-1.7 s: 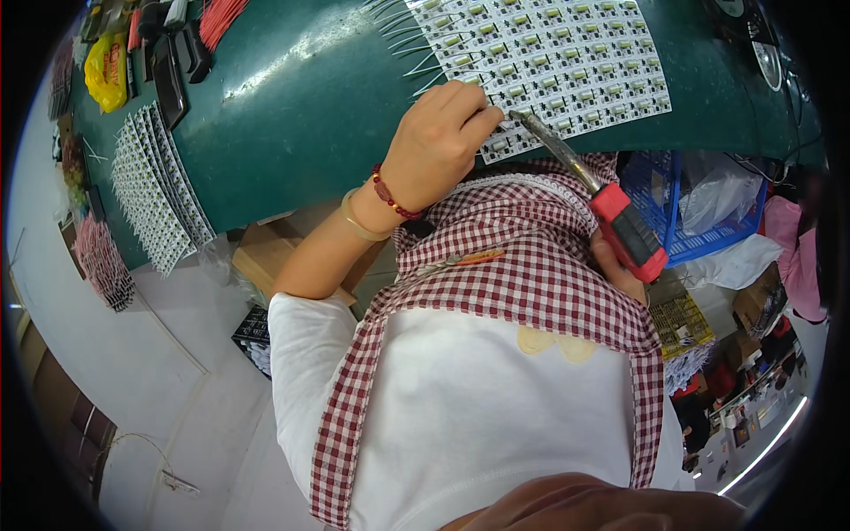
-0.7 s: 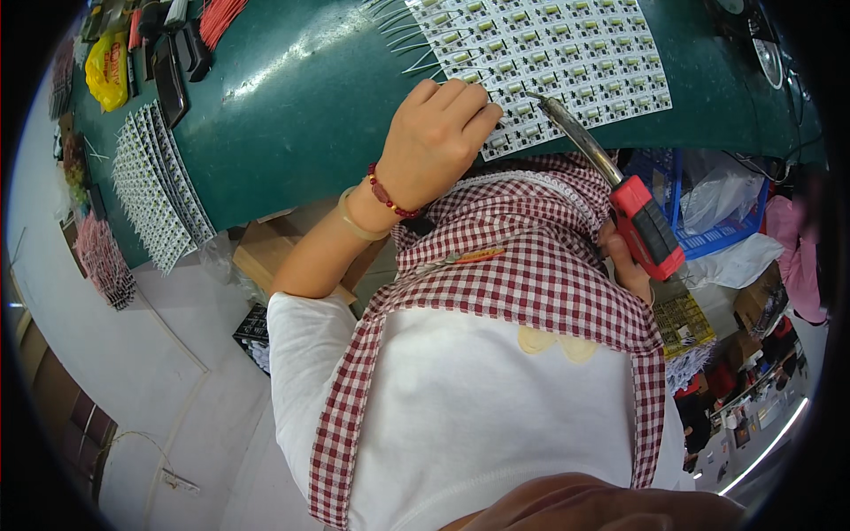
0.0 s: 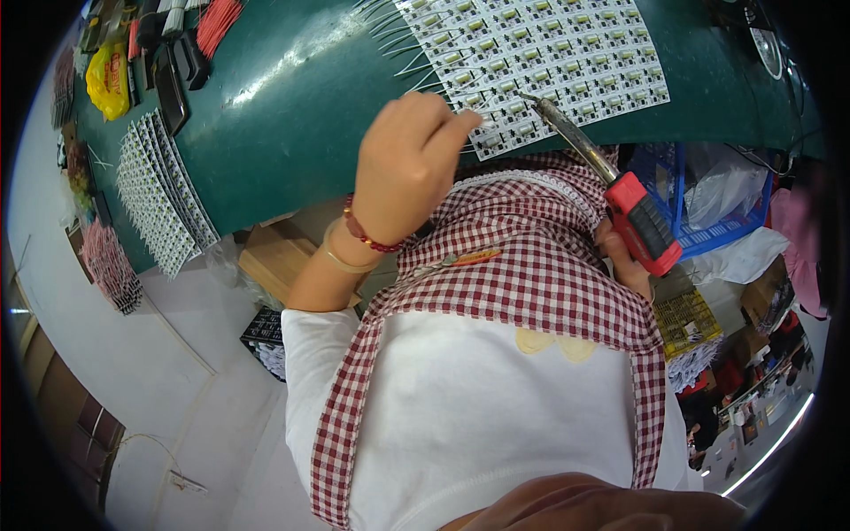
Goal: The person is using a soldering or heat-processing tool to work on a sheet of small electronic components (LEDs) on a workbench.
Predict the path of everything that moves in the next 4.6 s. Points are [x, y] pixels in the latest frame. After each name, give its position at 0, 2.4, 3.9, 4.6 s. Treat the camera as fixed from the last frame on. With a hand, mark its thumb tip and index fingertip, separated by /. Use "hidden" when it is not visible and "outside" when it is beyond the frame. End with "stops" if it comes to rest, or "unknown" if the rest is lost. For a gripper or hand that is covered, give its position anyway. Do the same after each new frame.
red and black soldering gun: [628, 200] [623, 215] [615, 225] [630, 223]
left hand: [457, 130]/[471, 121] [467, 141]/[482, 125] [473, 146]/[491, 131] [468, 143]/[495, 129]
right hand: [599, 233]/[601, 222] [602, 237]/[609, 223] [591, 250]/[601, 232] [601, 255]/[607, 241]

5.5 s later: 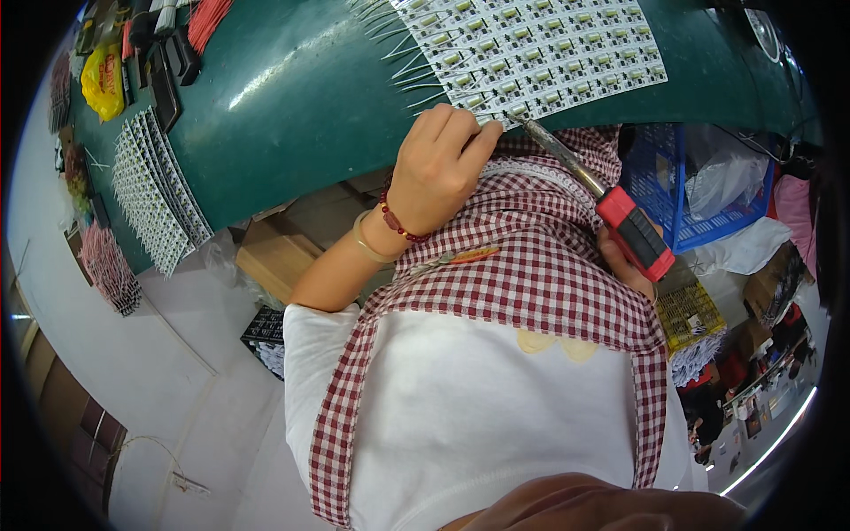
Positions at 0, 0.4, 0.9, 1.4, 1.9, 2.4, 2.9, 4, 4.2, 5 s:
red and black soldering gun: [618, 212] [621, 216] [622, 216] [651, 202] [651, 184] [637, 204] [634, 207] [644, 199] [633, 189] [638, 192]
right hand: [598, 243]/[605, 225] [598, 247]/[608, 226] [597, 241]/[607, 223] [618, 232]/[614, 218] [632, 221]/[629, 182] [615, 233]/[614, 222] [612, 235]/[616, 224] [616, 232]/[616, 224] [612, 221]/[612, 211] [611, 224]/[616, 210]

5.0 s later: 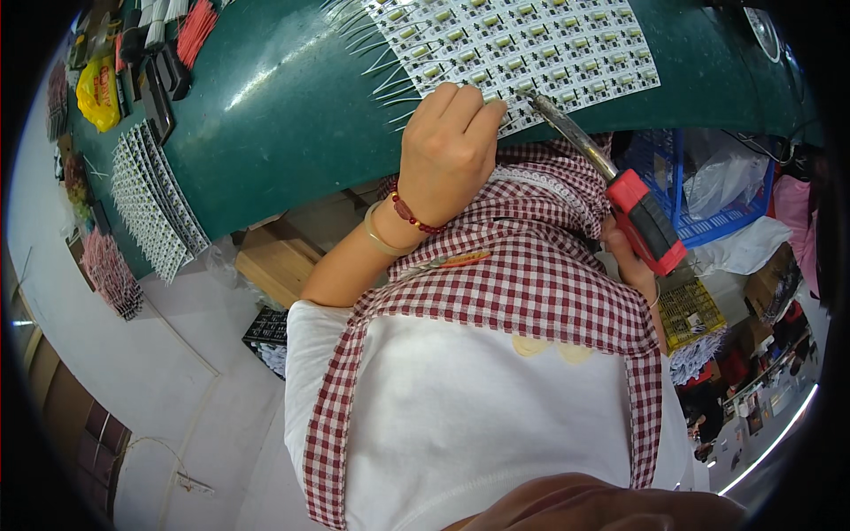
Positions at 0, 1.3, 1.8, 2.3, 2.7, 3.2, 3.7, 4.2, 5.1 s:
red and black soldering gun: [630, 198] [618, 202] [638, 205] [630, 211] [632, 214] [642, 215] [647, 207] [631, 178] [633, 179]
left hand: [489, 116]/[502, 109] [489, 115]/[501, 107] [488, 114]/[500, 106] [487, 115]/[501, 108] [486, 118]/[503, 111] [485, 123]/[503, 113] [484, 117]/[495, 111] [472, 94]/[486, 85] [479, 97]/[492, 89]
right hand: [601, 230]/[607, 216] [595, 232]/[608, 208] [610, 234]/[612, 220] [608, 240]/[611, 230] [602, 248]/[608, 231] [606, 237]/[612, 229] [614, 242]/[626, 197] [604, 218]/[602, 204] [604, 217]/[605, 202]

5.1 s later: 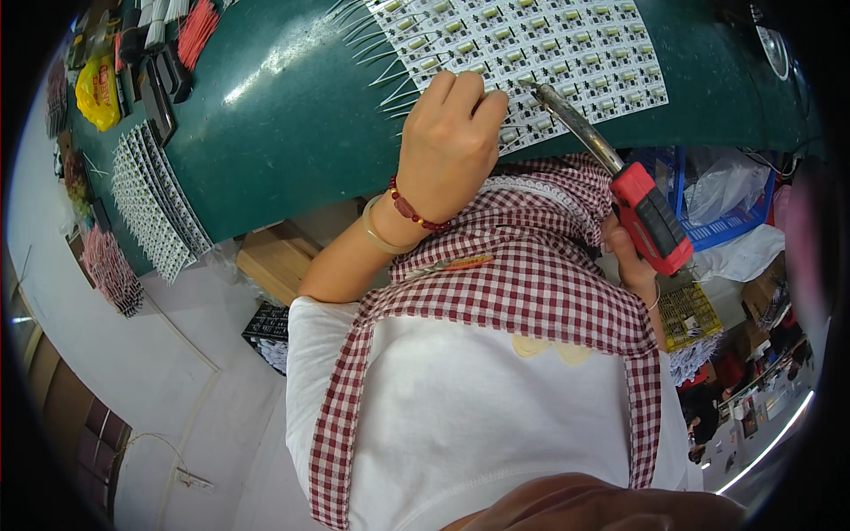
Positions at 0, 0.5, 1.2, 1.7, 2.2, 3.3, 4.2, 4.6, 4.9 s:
red and black soldering gun: [635, 192] [633, 202] [627, 207] [628, 208] [638, 209] [626, 173] [636, 181] [630, 187] [621, 188]
left hand: [486, 108]/[500, 101] [486, 102]/[498, 99] [485, 114]/[506, 101] [486, 127]/[509, 103] [491, 130]/[509, 104] [471, 91]/[492, 79] [476, 85]/[489, 78] [476, 89]/[493, 81] [476, 92]/[497, 82]
right hand: [605, 229]/[607, 214] [604, 236]/[606, 222] [603, 240]/[605, 228] [599, 242]/[604, 227] [602, 243]/[606, 227] [595, 215]/[596, 200] [604, 220]/[603, 208] [601, 228]/[602, 215] [592, 226]/[594, 214]

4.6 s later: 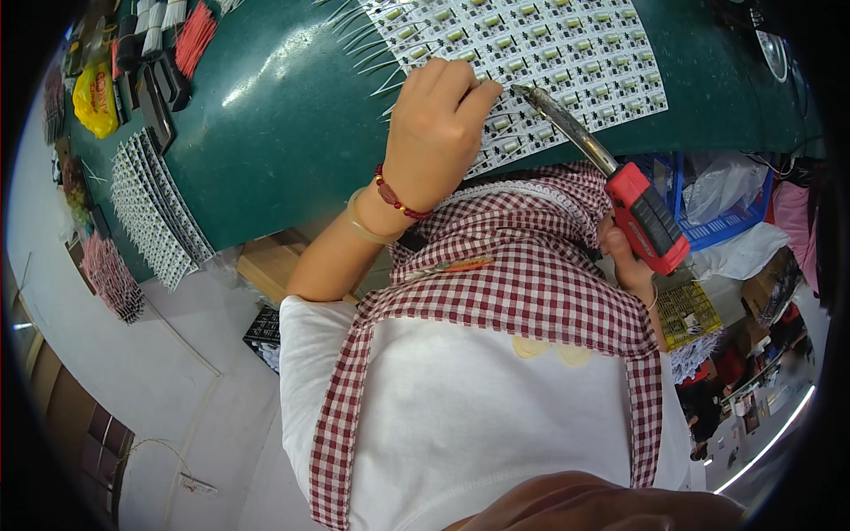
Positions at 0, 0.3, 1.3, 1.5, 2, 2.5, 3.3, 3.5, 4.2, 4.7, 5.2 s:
red and black soldering gun: [630, 191] [620, 192] [662, 187] [662, 182] [622, 151] [622, 159] [627, 177] [627, 177] [621, 178] [625, 177] [635, 177]
left hand: [477, 97]/[493, 90] [476, 100]/[498, 90] [476, 109]/[498, 89] [459, 108]/[484, 93] [463, 75]/[482, 66] [462, 76]/[481, 67] [465, 76]/[485, 67] [461, 78]/[483, 70] stops
right hand: [600, 233]/[602, 219] [592, 231]/[594, 218] [635, 236]/[631, 182] [632, 234]/[628, 178] [598, 204]/[599, 186] [590, 203]/[595, 192] [593, 219]/[596, 205] [594, 219]/[596, 204] [589, 219]/[591, 206] [596, 219]/[594, 213] [601, 220]/[600, 207]

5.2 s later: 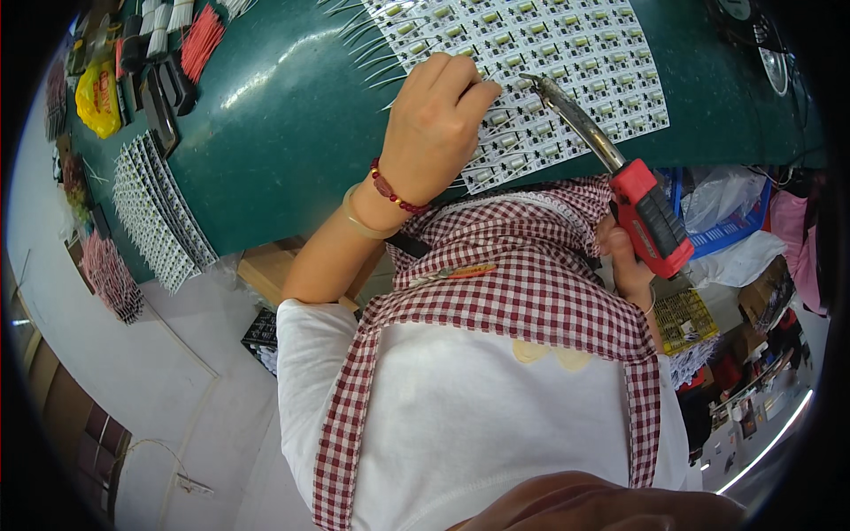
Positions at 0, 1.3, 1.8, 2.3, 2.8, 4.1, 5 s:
red and black soldering gun: [636, 190] [621, 165] [620, 169] [618, 171] [703, 154] [723, 181] [726, 141]
left hand: [470, 96]/[492, 89] [465, 78]/[486, 70] [464, 79]/[486, 71] [467, 82]/[486, 73] [462, 83]/[478, 73] outside [554, 40]/[548, 49]
right hand: [602, 232]/[601, 219] [598, 216]/[602, 195] [596, 217]/[596, 203] [591, 219]/[592, 208] [681, 194]/[668, 150] [712, 211]/[698, 176] [690, 167]/[692, 131]

